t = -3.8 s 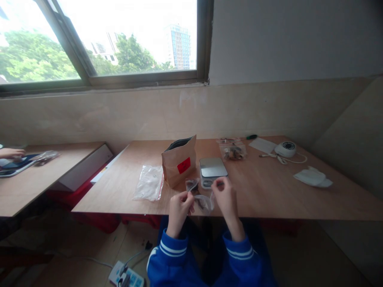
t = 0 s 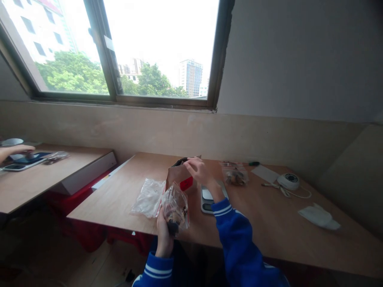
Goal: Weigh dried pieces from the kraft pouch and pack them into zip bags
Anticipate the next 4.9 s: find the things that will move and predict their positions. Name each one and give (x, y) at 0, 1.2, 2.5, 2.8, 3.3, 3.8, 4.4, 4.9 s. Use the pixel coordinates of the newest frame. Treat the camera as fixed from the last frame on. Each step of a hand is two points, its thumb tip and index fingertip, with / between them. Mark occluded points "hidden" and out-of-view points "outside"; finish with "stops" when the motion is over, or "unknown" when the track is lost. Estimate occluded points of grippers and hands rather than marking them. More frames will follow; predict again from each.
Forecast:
clear zip bag with white sticker: (174, 207) (192, 204) (187, 202) (186, 200) (182, 201) (179, 204) (182, 202) (173, 202)
tan dried slice: hidden hidden hidden (200, 203) (195, 205) (190, 210) (196, 206) (204, 162)
left hand: (166, 204)/(172, 203) (187, 216)/(184, 199) (186, 213)/(182, 198) (185, 212)/(182, 198) (180, 213)/(177, 198) (176, 214)/(173, 196) (179, 211)/(175, 196) (168, 212)/(163, 197)
right hand: (186, 164)/(182, 164) (197, 216)/(195, 207) (202, 208)/(203, 201) (205, 206)/(205, 199) (198, 207)/(198, 199) (193, 214)/(192, 205) (198, 209)/(198, 198) (207, 166)/(208, 158)

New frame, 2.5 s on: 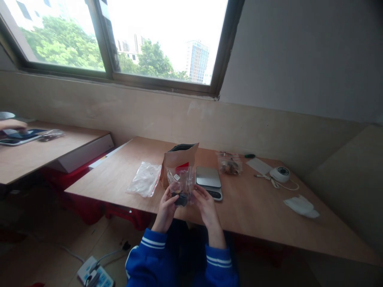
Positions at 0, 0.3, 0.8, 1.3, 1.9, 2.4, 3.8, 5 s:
clear zip bag with white sticker: (181, 185) (180, 184) (176, 185) (173, 187) (175, 185) (167, 185) (178, 188) (186, 194)
tan dried slice: hidden (193, 187) (188, 189) (183, 192) (188, 189) (201, 148) hidden hidden
left hand: (179, 195)/(176, 182) (178, 194)/(176, 181) (173, 194)/(172, 181) (169, 196)/(168, 180) (172, 193)/(170, 180) (162, 193)/(158, 180) (173, 201)/(175, 185) (183, 199)/(184, 195)
right hand: (194, 191)/(196, 185) (197, 190)/(198, 184) (191, 191)/(191, 184) (185, 196)/(185, 188) (190, 192)/(191, 182) (202, 152)/(204, 145) (189, 186)/(188, 184) (184, 198)/(183, 188)

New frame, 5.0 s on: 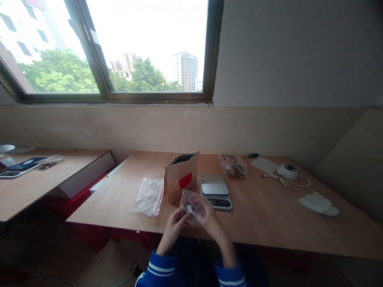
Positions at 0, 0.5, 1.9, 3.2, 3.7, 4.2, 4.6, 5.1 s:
clear zip bag with white sticker: (194, 207) (193, 200) (188, 193) (179, 192) (193, 199) (182, 190) (171, 190) (180, 186)
dark dried slice: hidden hidden (181, 202) (175, 203) (187, 210) (209, 188) (185, 157) hidden
left hand: (191, 214)/(192, 209) (186, 211)/(188, 204) (186, 205)/(187, 204) (175, 206)/(176, 199) (186, 209)/(186, 200) (174, 204)/(177, 197) (163, 204)/(167, 198) (176, 204)/(179, 194)
right hand: (192, 211)/(190, 200) (193, 205)/(193, 203) (205, 198)/(206, 190) (189, 198)/(186, 194) (189, 207)/(190, 204) (212, 186)/(213, 185) (193, 156)/(191, 156) (197, 191)/(194, 183)

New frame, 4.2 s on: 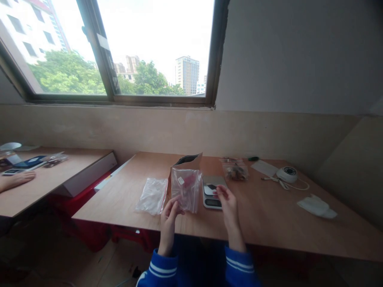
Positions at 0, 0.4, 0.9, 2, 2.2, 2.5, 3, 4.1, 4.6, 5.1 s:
clear zip bag with white sticker: (186, 190) (176, 190) (184, 186) (213, 193) (204, 199) (175, 198) (153, 195) stops
clear zip bag: (235, 170) (235, 170) (235, 170) (235, 170) (235, 170) (235, 170) (236, 171) (214, 195) (201, 214) (196, 207)
dark dried slice: (212, 188) (190, 159) hidden hidden hidden hidden hidden hidden hidden hidden
left hand: (179, 203)/(181, 197) (168, 203)/(172, 197) (181, 203)/(183, 194) (190, 204)/(194, 201) (191, 203)/(194, 201) (164, 201)/(164, 200) (146, 187)/(143, 186) (179, 193)/(183, 196) (192, 202)/(191, 209) (201, 206)/(200, 212)
right hand: (215, 187)/(215, 186) (197, 158)/(195, 157) (201, 191)/(198, 183) (223, 196)/(224, 192) (215, 199)/(216, 195) (226, 189)/(223, 186) (228, 175)/(231, 173) (217, 198)/(212, 192) (204, 217)/(195, 217) (201, 207)/(199, 209)

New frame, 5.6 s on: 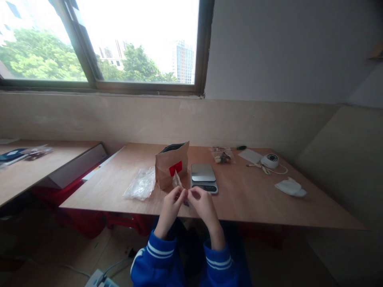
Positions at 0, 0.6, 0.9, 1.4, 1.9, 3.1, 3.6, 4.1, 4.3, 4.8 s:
clear zip bag: (180, 188) (198, 185) (193, 187) (185, 181) (184, 182) (183, 184) (183, 182) (180, 186) (179, 186) (184, 179)
brown dried piece: hidden hidden hidden hidden hidden (189, 180) (194, 157) (173, 148) hidden hidden
left hand: (188, 192)/(187, 198) (179, 186)/(185, 196) (185, 190)/(191, 193) (182, 187)/(182, 180) (183, 190)/(182, 180) (178, 185)/(180, 181) (178, 185)/(182, 181) (174, 188)/(178, 185) (173, 187)/(178, 184) (181, 188)/(181, 179)
right hand: (187, 191)/(185, 196) (214, 182)/(211, 183) (209, 183)/(204, 185) (193, 184)/(190, 179) (186, 184)/(182, 179) (191, 183)/(190, 180) (193, 159)/(194, 157) (176, 147)/(172, 148) (182, 146)/(176, 142) (187, 184)/(186, 182)

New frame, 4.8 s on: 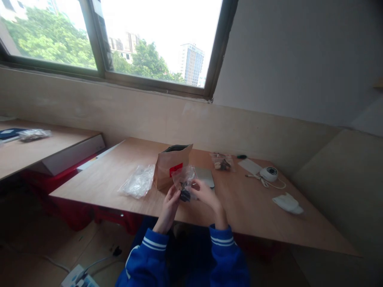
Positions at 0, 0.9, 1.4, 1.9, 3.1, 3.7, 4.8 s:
clear zip bag: (184, 183) (186, 190) (189, 191) (181, 195) (183, 193) (186, 190) (169, 190)
dark brown dried strip: hidden (187, 190) (202, 188) (197, 166) hidden hidden hidden
black dried slice: hidden hidden (184, 199) (177, 201) (178, 194) (180, 191) hidden
left hand: (180, 191)/(179, 182) (176, 190)/(182, 186) (183, 194)/(183, 186) (176, 196)/(176, 188) (176, 194)/(176, 184) (175, 192)/(177, 184) (155, 188)/(158, 183)
right hand: (186, 188)/(184, 186) (188, 192)/(188, 184) (201, 190)/(202, 186) (199, 167)/(203, 162) (184, 193)/(184, 190) (183, 194)/(183, 187) (180, 148)/(177, 143)

